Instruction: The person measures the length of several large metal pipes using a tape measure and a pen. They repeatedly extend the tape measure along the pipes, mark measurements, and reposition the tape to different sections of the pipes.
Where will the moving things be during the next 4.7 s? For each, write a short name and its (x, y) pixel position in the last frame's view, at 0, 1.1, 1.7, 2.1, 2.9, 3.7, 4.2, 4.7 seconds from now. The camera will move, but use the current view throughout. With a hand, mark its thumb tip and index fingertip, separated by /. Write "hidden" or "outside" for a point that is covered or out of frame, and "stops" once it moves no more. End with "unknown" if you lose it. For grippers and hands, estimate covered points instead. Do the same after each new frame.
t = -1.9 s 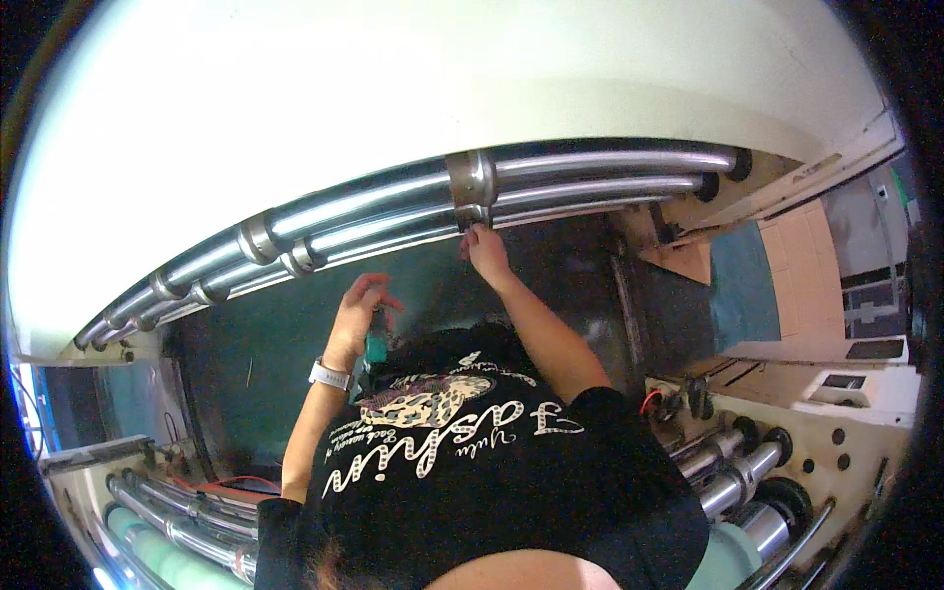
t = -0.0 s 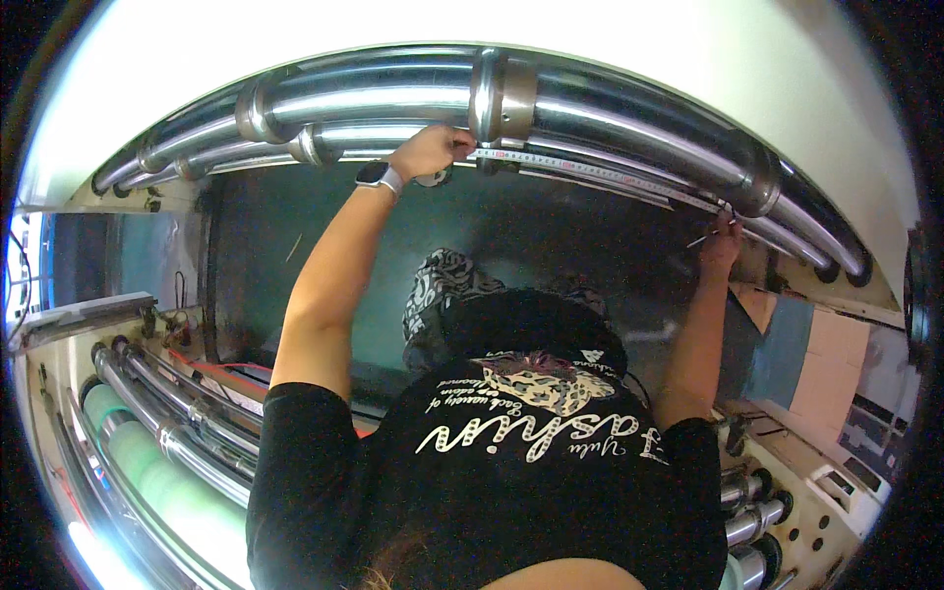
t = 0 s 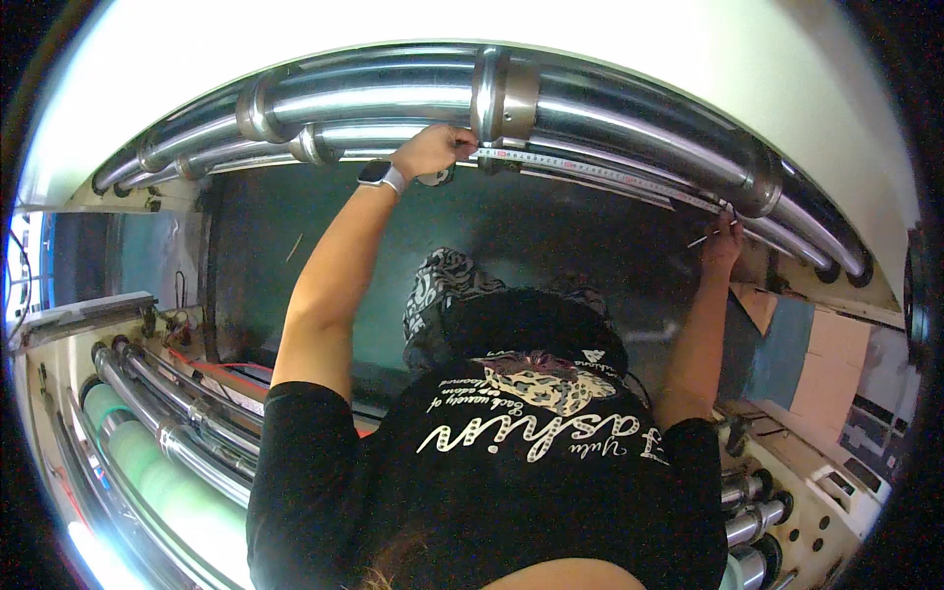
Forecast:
metal hex key: (699, 239) (654, 235) (672, 243) (705, 239) hidden hidden hidden hidden
right hand: (724, 213)/(729, 212) (705, 217)/(690, 213) (715, 220)/(701, 219) (736, 212)/(733, 213) (735, 213)/(732, 217) stops

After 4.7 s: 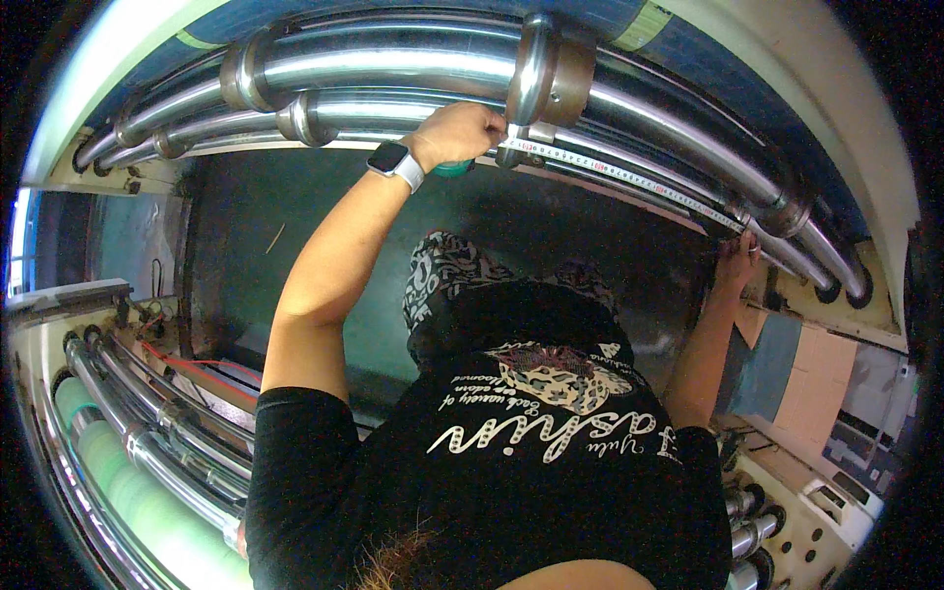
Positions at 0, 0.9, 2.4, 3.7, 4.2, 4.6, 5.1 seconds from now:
green tape measure: (453, 168) (464, 170) (466, 175) (422, 225) (402, 298) (398, 328) (386, 309)
metal hex key: hidden (713, 270) hidden (693, 306) (687, 217) (678, 237) (670, 256)
left hand: (503, 137)/(501, 133) (501, 142)/(496, 139) (505, 142)/(505, 139) (443, 208)/(438, 207) (422, 277)/(415, 278) (425, 302)/(417, 300) (423, 287)/(417, 292)
right hand: (747, 232)/(748, 241) (725, 238)/(734, 232) (756, 238)/(758, 238) (688, 255)/(687, 254) (691, 222)/(689, 215) (690, 236)/(705, 219) (671, 260)/(670, 258)

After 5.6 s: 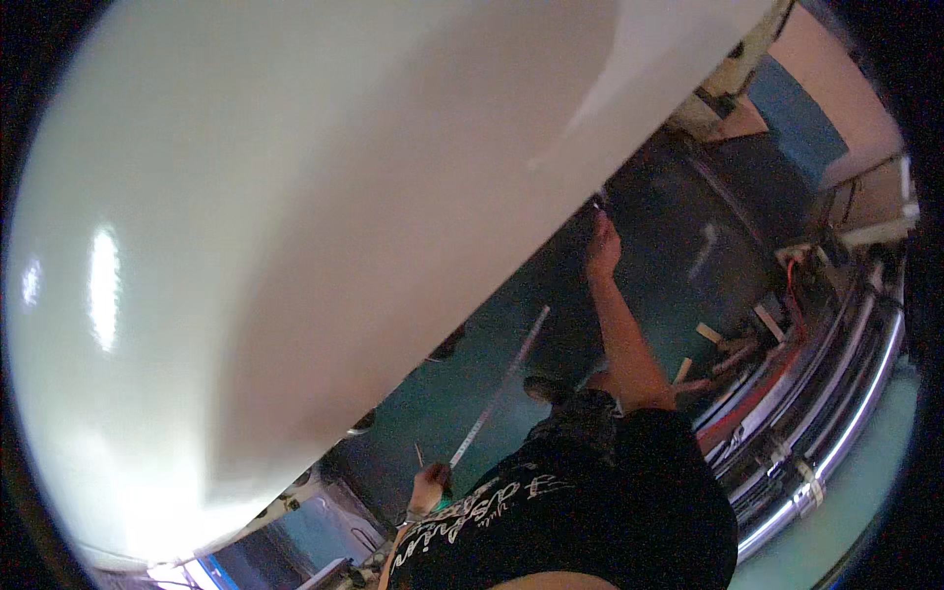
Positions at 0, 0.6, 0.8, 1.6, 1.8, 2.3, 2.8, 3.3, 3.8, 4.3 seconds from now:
green tape measure: (441, 501) (440, 443) (424, 441) (432, 427) (412, 405) (410, 384) (411, 383) (413, 376) (461, 418) (510, 424)
metal hex key: (597, 208) (630, 207) (643, 207) (659, 172) (677, 158) (690, 171) (692, 155) (693, 160) hidden hidden
left hand: (442, 471)/(441, 476) (433, 419)/(434, 417) (411, 415)/(413, 414) (406, 395)/(406, 402) (418, 386)/(416, 390) (413, 395)/(415, 397) (420, 394)/(420, 396) (421, 394)/(422, 396) (466, 389)/(463, 391) (496, 405)/(501, 405)
right hand: (598, 216)/(594, 222) (620, 203)/(620, 210) (603, 197)/(598, 190) (615, 156)/(615, 151) (632, 146)/(631, 137) (647, 151)/(649, 154) (650, 141)/(651, 142) (650, 145)/(652, 144) (592, 199)/(594, 198) (438, 359)/(430, 366)

